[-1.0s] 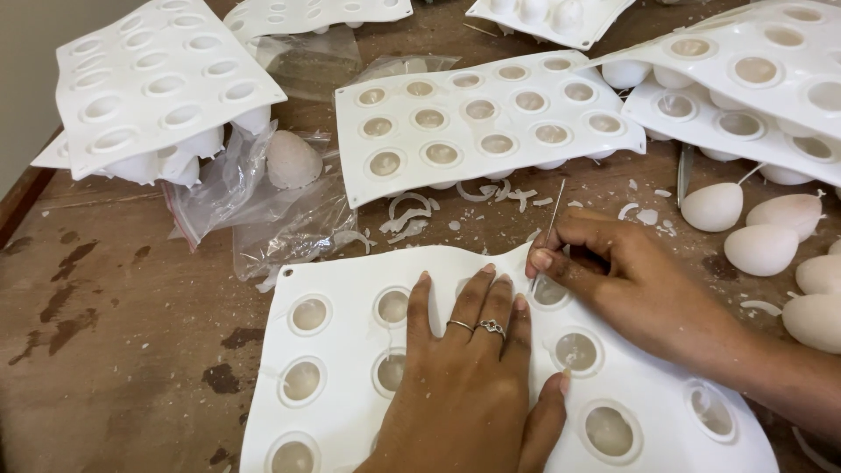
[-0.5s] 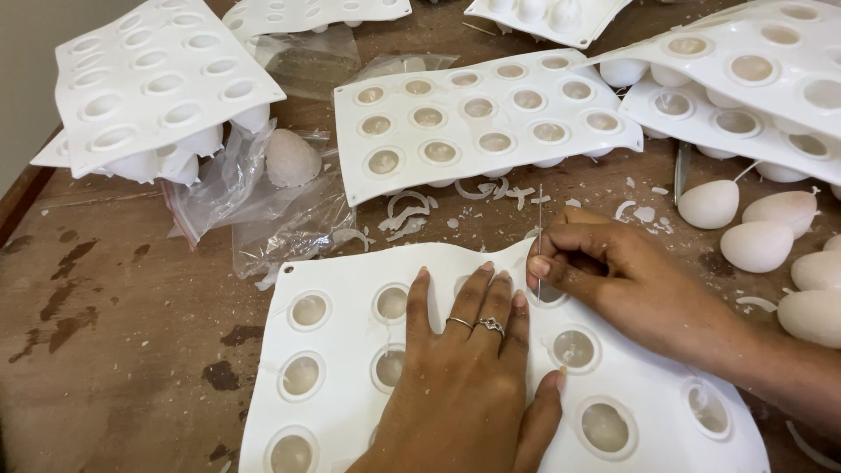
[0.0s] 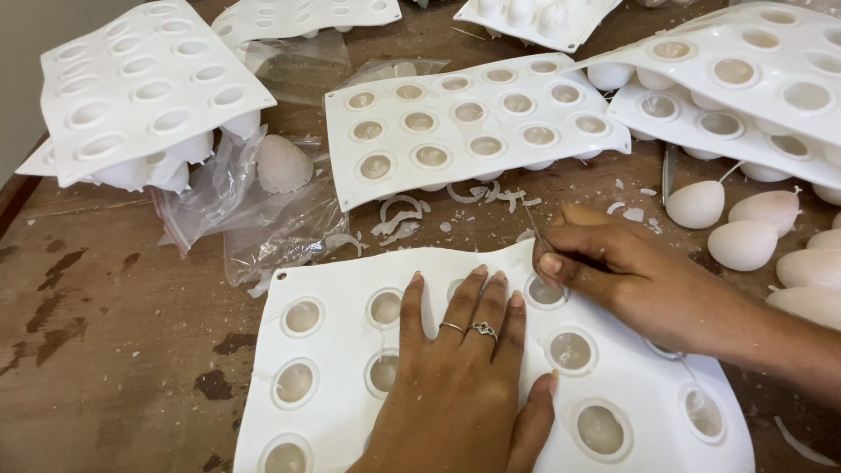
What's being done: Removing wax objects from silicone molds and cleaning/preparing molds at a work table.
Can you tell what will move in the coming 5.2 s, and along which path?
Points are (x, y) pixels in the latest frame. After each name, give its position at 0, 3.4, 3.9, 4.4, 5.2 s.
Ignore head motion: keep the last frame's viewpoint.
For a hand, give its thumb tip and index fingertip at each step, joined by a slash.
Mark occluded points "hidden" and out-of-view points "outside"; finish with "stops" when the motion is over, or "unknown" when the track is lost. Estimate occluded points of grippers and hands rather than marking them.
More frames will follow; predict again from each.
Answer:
thin metal needle: (540, 240) (569, 235) (572, 228) (550, 243) (563, 273)
right hand: (533, 260)/(563, 280) (561, 258)/(557, 263) (561, 246)/(563, 247) (550, 276)/(535, 275) (563, 291)/(545, 277)

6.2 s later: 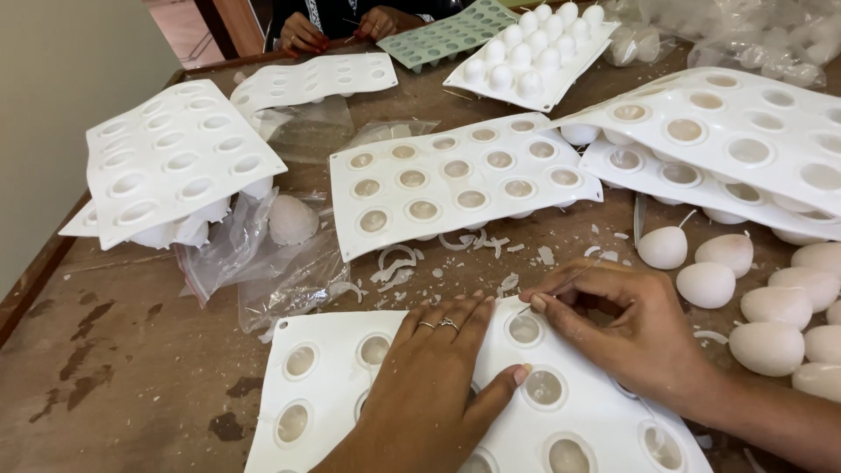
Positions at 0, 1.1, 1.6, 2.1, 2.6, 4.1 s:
thin metal needle: (541, 297) (596, 275) (584, 278) (576, 283) (584, 301) (621, 259)
white silicone mold with wax-filled cavities: (457, 398) (448, 406) (445, 401) (443, 407) stops
left hand: (522, 375)/(482, 304) (534, 420)/(508, 327) (544, 401)/(546, 361) (582, 444)/(545, 362) (584, 446)/(547, 361) (586, 462)/(585, 380)
right hand: (547, 314)/(532, 301) (578, 302)/(567, 304) (567, 304)/(562, 320) (562, 307)/(561, 325) (575, 335)/(584, 331) (608, 288)/(592, 284)

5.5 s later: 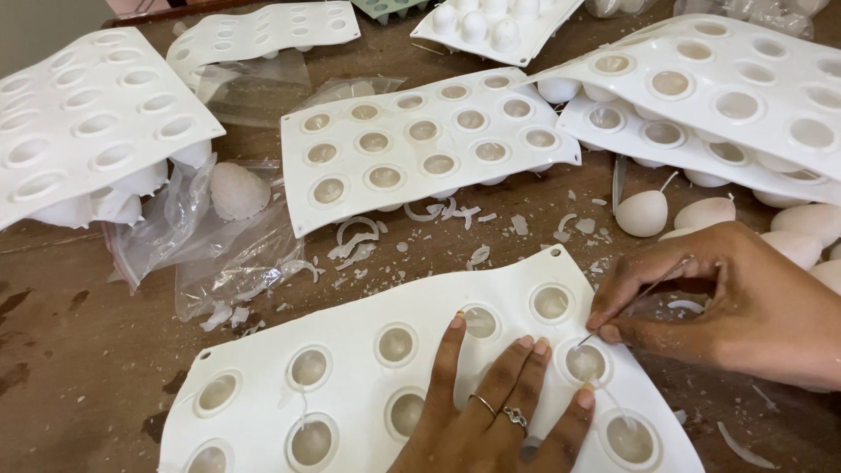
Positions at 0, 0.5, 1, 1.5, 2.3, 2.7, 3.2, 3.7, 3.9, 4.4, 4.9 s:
thin metal needle: (633, 301) (632, 311) (627, 301) (614, 320) (627, 331) (631, 330) (582, 299) (580, 284) (580, 285) (575, 285) (571, 293)
left hand: (567, 431)/(578, 393) (566, 426)/(579, 396) (569, 440)/(585, 390) (573, 450)/(595, 390) (574, 466)/(602, 398) (574, 461)/(600, 398) (581, 459)/(606, 392) (576, 448)/(603, 389) (579, 454)/(603, 388) stops
right hand: (625, 339)/(613, 319) (628, 341)/(612, 328) (619, 340)/(606, 319) (618, 338)/(602, 327) (619, 353)/(608, 343) (617, 350)/(603, 337) (587, 333)/(576, 322) (589, 332)/(581, 322) (578, 331)/(576, 323) (564, 333)/(569, 330) (569, 336)/(574, 332)

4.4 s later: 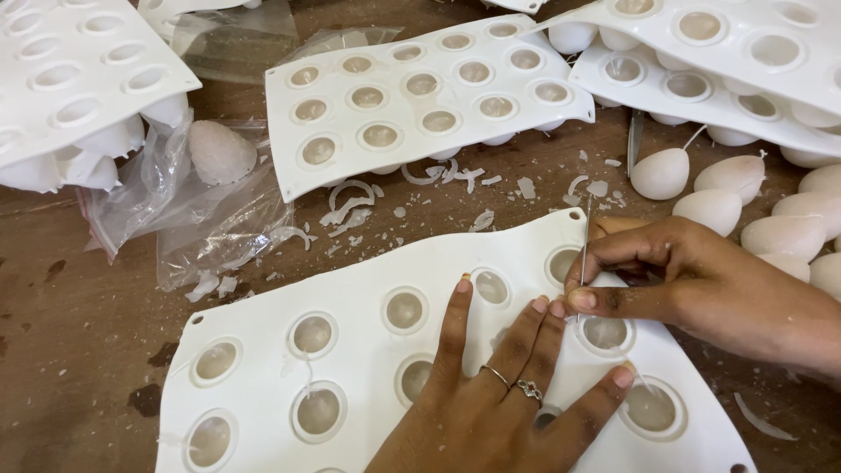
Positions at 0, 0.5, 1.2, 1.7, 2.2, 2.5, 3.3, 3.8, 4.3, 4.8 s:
thin metal needle: (585, 256) (580, 264) (585, 272) (554, 281) (553, 302) (537, 310) (545, 296) (628, 262) (623, 249) (624, 263)
left hand: (592, 439)/(624, 368) (594, 438)/(623, 369) (592, 438)/(624, 371) (589, 431)/(615, 370) (595, 436)/(625, 371) (599, 443)/(624, 375) (599, 447)/(630, 372) (619, 466)/(646, 374) (617, 471)/(657, 398) (616, 472)/(659, 397)
right hand: (572, 307)/(577, 304) (578, 310)/(582, 306) (597, 329)/(584, 315) (569, 329)/(585, 333) (588, 343)/(593, 341) (579, 350)/(597, 348) (593, 322)/(625, 336) (643, 303)/(626, 299) (637, 301)/(611, 289) (627, 314)/(599, 308)

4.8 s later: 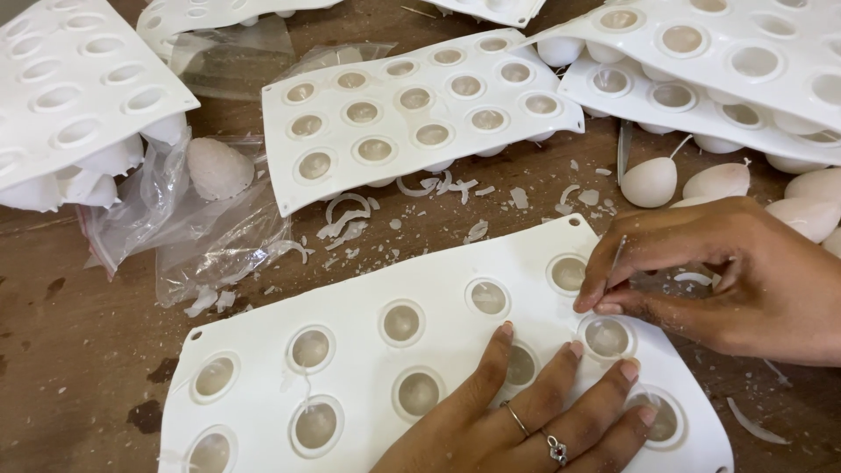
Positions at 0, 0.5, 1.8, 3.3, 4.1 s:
thin metal needle: (612, 269) (602, 274) (558, 276) (566, 274) (553, 286)
right hand: (617, 319)/(590, 313) (619, 315)/(592, 309) (602, 316)/(566, 316) (611, 313)/(567, 306) (602, 317)/(567, 304)

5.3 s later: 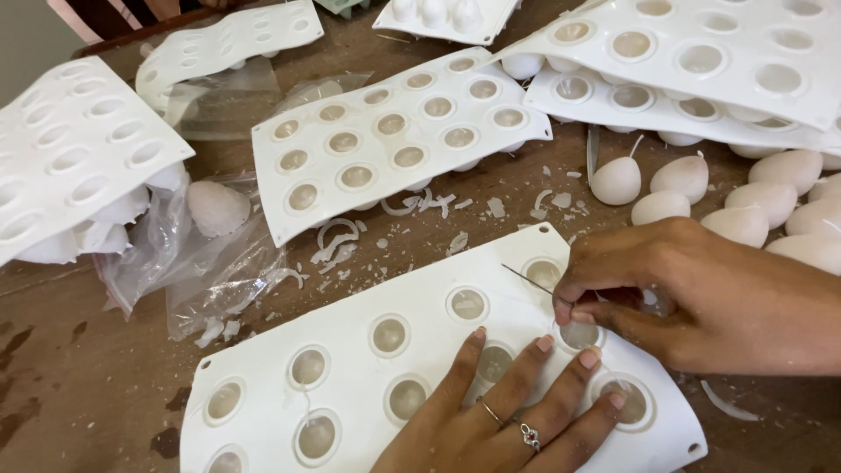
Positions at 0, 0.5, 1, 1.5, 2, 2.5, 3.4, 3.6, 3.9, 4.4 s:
thin metal needle: (539, 285) (561, 241) (571, 252) (560, 256) (559, 263) (579, 265) (590, 249) (590, 249) (603, 255) (603, 268)
left hand: (581, 457)/(608, 388) (578, 454)/(607, 384) (574, 443)/(602, 381) (570, 443)/(600, 377) (568, 441)/(600, 379) (569, 445)/(601, 381) (564, 433)/(596, 376) (564, 434)/(596, 375) (568, 444)/(594, 382) (569, 438)/(597, 373)
right hand: (591, 325)/(564, 318) (586, 293)/(556, 279) (596, 305)/(565, 284) (591, 307)/(565, 287) (600, 316)/(580, 306) (600, 302)/(575, 286) (597, 307)/(592, 303) (589, 306)/(587, 302) (593, 311)/(596, 310) (602, 327)/(604, 318)

